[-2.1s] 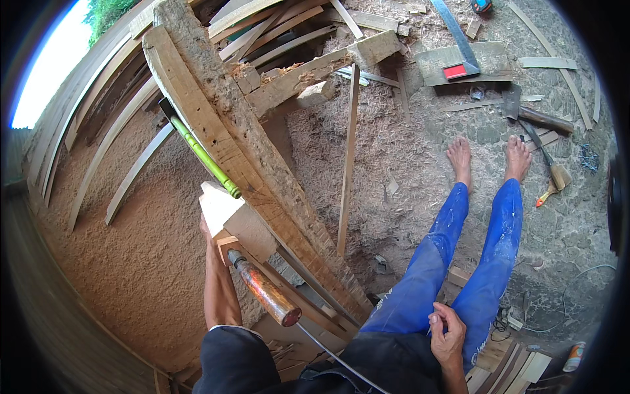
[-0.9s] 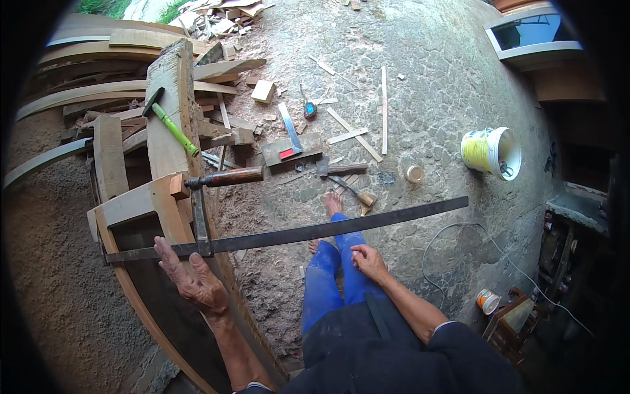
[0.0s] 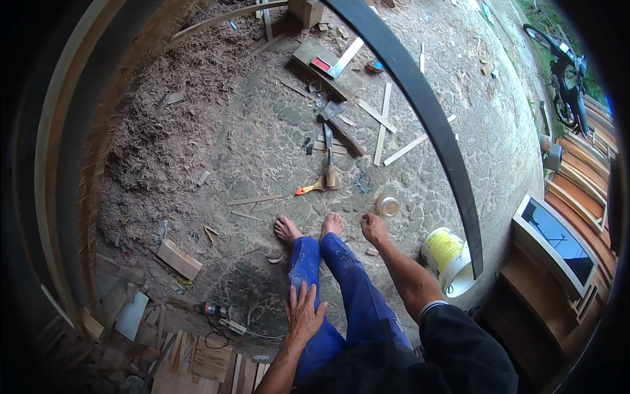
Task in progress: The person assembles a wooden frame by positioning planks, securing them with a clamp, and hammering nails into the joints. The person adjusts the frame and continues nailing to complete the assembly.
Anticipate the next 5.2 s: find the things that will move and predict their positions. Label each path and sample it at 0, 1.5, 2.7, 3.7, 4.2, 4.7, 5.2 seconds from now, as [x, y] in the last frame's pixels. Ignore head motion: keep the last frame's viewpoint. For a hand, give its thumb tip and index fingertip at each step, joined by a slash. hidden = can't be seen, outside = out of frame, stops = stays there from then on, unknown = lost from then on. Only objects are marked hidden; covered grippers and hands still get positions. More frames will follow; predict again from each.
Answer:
handful of small nails: hidden [370, 188] hidden outside outside hidden hidden
left hand: [326, 305]/[312, 287] [311, 302]/[301, 292] [167, 132]/[198, 149] outside outside outside outside
right hand: [362, 220]/[363, 217] [367, 187]/[370, 191] [166, 262]/[146, 244] unknown

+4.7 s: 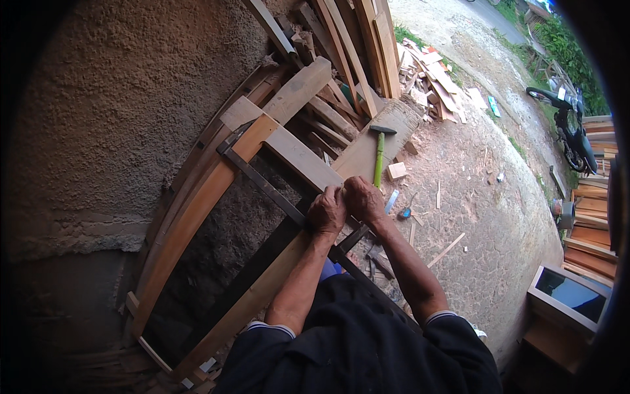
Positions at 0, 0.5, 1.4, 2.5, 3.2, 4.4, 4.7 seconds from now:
hammer with green handle: [379, 156] [379, 156] [384, 168] [359, 198] [357, 195] [358, 199] [361, 197]
left hand: [339, 191]/[337, 189] [341, 189]/[338, 188] [341, 190]/[339, 188] [342, 189]/[341, 189] [343, 150]/[332, 158] stops
right hand: [346, 191]/[349, 188] [345, 190]/[344, 188] [384, 195]/[387, 181] [376, 231]/[367, 201] stops

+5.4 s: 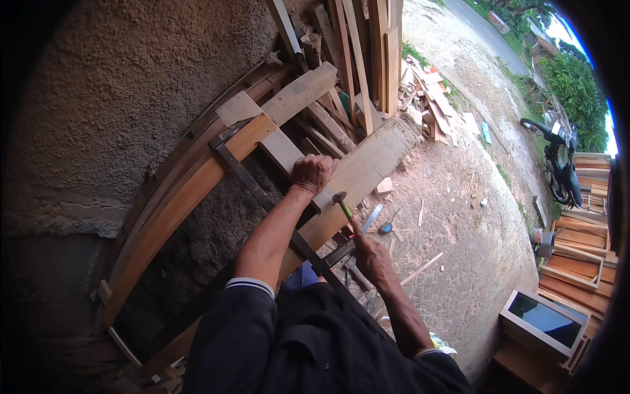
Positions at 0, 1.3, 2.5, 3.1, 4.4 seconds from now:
hammer with green handle: [348, 212] [348, 213] [354, 188] [349, 191] [376, 211]
left hand: [337, 162]/[325, 168] [338, 159]/[326, 165] [310, 208]/[320, 213] [326, 214]/[327, 212] [323, 207]/[319, 206]
right hand: [363, 248]/[358, 217] [363, 245]/[357, 216] [335, 212]/[338, 214] [332, 210]/[333, 216] [361, 240]/[364, 225]

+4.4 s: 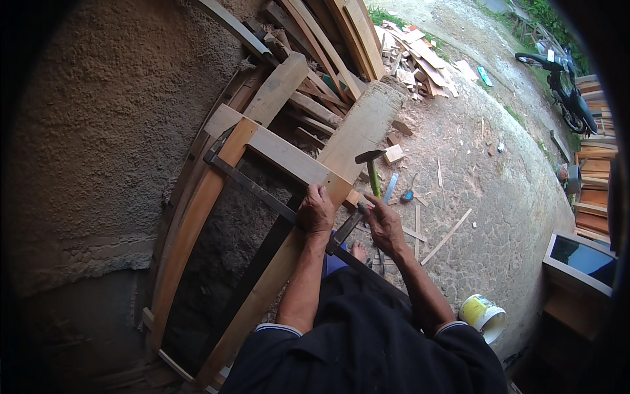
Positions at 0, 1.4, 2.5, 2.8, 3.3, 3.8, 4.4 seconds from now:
hammer with green handle: [374, 178] [338, 193] stops
left hand: [323, 188]/[319, 188] [325, 187]/[320, 185] [321, 147]/[312, 158] stops
right hand: [366, 212]/[366, 196] [365, 226]/[349, 197] [363, 233]/[350, 201] [364, 228]/[349, 196] stops

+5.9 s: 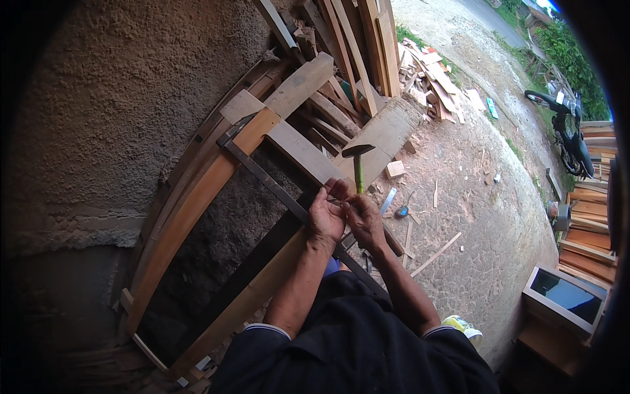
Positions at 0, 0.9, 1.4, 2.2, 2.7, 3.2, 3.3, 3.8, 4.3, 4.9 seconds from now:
hammer with green handle: [358, 175] [377, 177] [402, 188] [361, 200] [358, 200] [363, 200] [361, 200] [365, 199] [359, 201] [356, 204]
left hand: [326, 190]/[333, 180] [334, 189]/[333, 188] [337, 189]/[335, 188] [340, 191]/[338, 188] [340, 191]/[339, 190] [347, 150]/[337, 154] [349, 152]/[336, 159] stops
right hand: [345, 205]/[348, 203] [364, 204]/[363, 195] [386, 216]/[387, 204] [374, 234]/[371, 205] [375, 235]/[367, 205] [375, 239]/[371, 206] [374, 239]/[369, 206] [372, 237]/[375, 205] [371, 239]/[371, 207] [373, 238]/[368, 208]

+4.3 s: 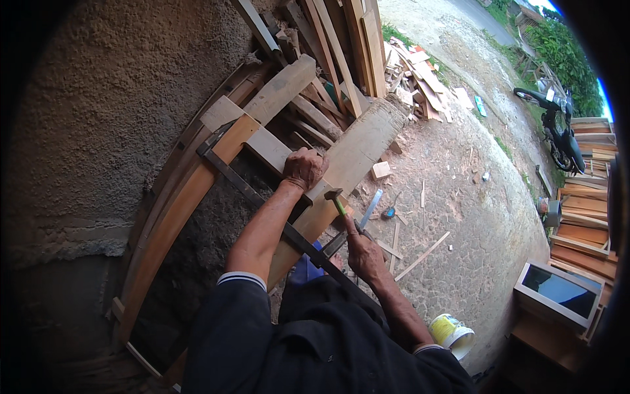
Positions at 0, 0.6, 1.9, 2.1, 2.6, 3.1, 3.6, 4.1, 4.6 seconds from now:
hammer with green handle: [341, 209] [337, 212] [339, 209] [339, 210] [349, 172] [309, 162] [296, 136] [284, 130] [293, 129]
left hand: [327, 158]/[316, 165] [328, 158]/[316, 166] [328, 154]/[317, 161] [329, 160]/[318, 167] [325, 154]/[334, 174] [301, 173]/[314, 188] [268, 164]/[284, 168] [268, 157]/[271, 154] [250, 131]/[251, 133]
right hand: [353, 246]/[352, 215] [355, 245]/[349, 216] [358, 245]/[348, 214] [359, 246]/[347, 215] [344, 212]/[339, 193] [308, 199]/[307, 195] [284, 165]/[289, 169] [273, 148]/[272, 159] [284, 151]/[283, 146]

